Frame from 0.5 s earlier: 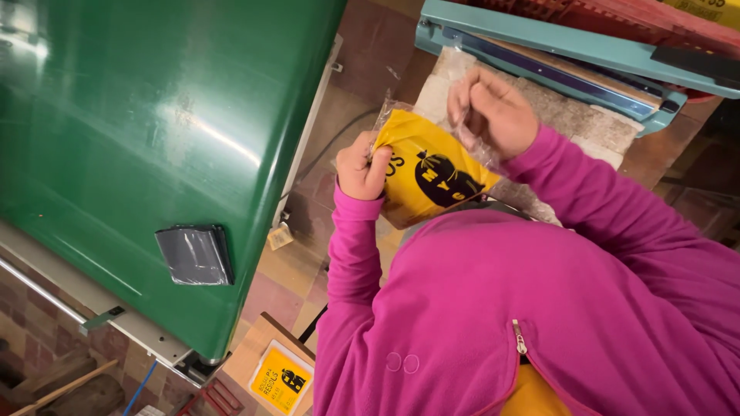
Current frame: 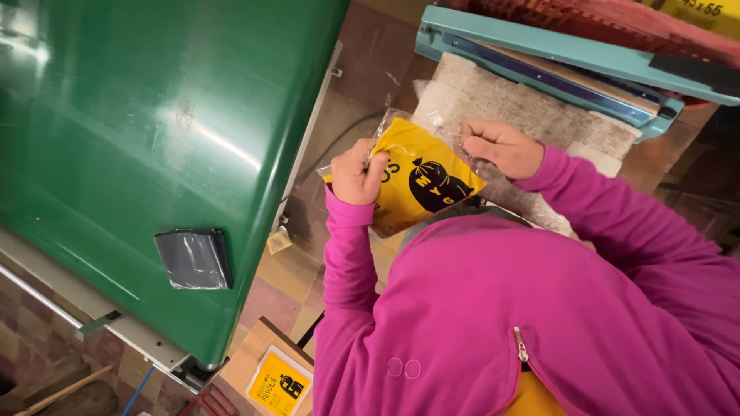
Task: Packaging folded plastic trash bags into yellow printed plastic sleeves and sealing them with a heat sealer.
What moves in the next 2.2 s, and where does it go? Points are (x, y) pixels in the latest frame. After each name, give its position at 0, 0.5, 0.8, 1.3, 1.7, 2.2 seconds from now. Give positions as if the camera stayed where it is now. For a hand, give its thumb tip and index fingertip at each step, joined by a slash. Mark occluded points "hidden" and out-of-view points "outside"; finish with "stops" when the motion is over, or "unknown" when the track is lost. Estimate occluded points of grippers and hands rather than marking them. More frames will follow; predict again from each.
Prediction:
yellow printed trash bag package in clear sleeve: (416, 173) (422, 181) (428, 189) (409, 186) (417, 181) (423, 184)
left hand: (386, 152)/(382, 144) (400, 157)/(398, 152) (400, 162)/(399, 156) (387, 161)/(386, 162) (402, 156)/(395, 158) (407, 158)/(397, 162)
right hand: (469, 144)/(474, 156) (460, 155)/(454, 165) (471, 149)/(476, 165) (502, 107)/(494, 122) (462, 145)/(463, 153) (474, 139)/(473, 145)

